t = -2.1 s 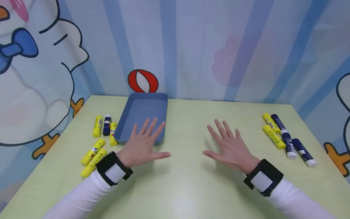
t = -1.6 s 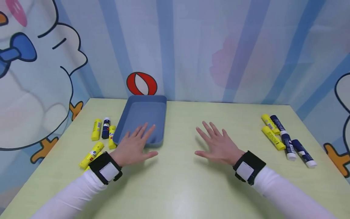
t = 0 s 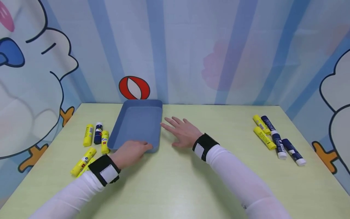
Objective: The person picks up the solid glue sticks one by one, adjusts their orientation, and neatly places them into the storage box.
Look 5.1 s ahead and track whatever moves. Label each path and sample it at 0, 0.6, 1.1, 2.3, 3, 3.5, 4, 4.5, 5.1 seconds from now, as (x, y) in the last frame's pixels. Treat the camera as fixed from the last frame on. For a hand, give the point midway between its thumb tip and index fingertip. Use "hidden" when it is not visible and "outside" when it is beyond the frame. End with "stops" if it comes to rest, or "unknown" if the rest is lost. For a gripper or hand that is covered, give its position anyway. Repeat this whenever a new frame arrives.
blue plastic storage tray: (137, 125) (147, 128) (156, 128) (184, 136) (193, 144) (196, 146) stops
left hand: (151, 149) (151, 155) (150, 154) (152, 147) (156, 154) (159, 155) (159, 135) (159, 142) (158, 143)
right hand: (167, 133) (167, 133) (175, 134) (190, 151) (196, 164) (200, 168) stops

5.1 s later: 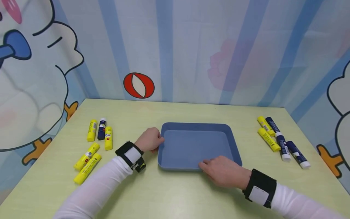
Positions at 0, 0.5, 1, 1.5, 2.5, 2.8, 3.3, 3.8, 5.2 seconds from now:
yellow glue stick: (269, 139) (269, 139) (269, 139) (268, 139) (253, 128) (226, 128) (191, 140) (174, 147) (165, 147)
right hand: (203, 167) (222, 139) (258, 128) (258, 136) (244, 127) (220, 124) (189, 135) (173, 142) (172, 140)

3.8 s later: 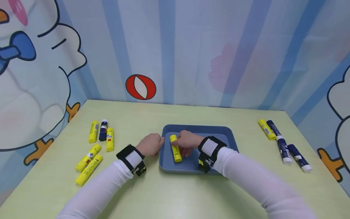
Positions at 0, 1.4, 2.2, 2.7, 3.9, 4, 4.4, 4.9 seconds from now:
yellow glue stick: (176, 148) (166, 149) stops
navy glue stick with white base: hidden hidden hidden hidden hidden hidden (283, 149) (257, 136)
right hand: (175, 144) (173, 141) (216, 131) (262, 124) unknown

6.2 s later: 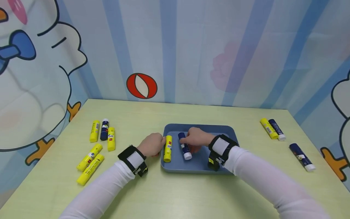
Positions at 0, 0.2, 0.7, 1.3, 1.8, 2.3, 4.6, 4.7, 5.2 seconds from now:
navy glue stick with white base: (185, 146) (182, 148) (177, 148) stops
navy glue stick with white base: (302, 157) (302, 157) (302, 157) (302, 157) (302, 157) hidden (297, 147) (293, 142) (242, 128)
right hand: (183, 143) (181, 144) (176, 145) (176, 142) (190, 138) (233, 127) (285, 147) (281, 143) (233, 126)

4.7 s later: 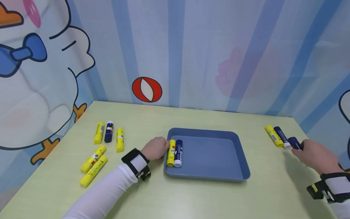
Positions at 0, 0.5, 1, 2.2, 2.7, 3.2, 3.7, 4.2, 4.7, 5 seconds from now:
navy glue stick with white base: (300, 150) (247, 133) (217, 142) (189, 153) (186, 154) stops
right hand: (287, 151) (238, 131) (209, 138) (186, 150) (185, 150) (192, 146) (243, 127) (261, 122) (260, 131) (260, 133)

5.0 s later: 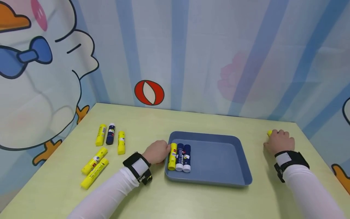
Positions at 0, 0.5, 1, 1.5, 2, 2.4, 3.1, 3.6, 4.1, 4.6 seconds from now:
yellow glue stick: (276, 140) (275, 140) (271, 141) (263, 133) (242, 130) (218, 143) (199, 158) (198, 158) (195, 159) (194, 159)
right hand: (263, 137) (263, 137) (262, 139) (253, 134) (236, 130) (214, 141) (198, 157) (195, 157) (192, 156) (193, 154)

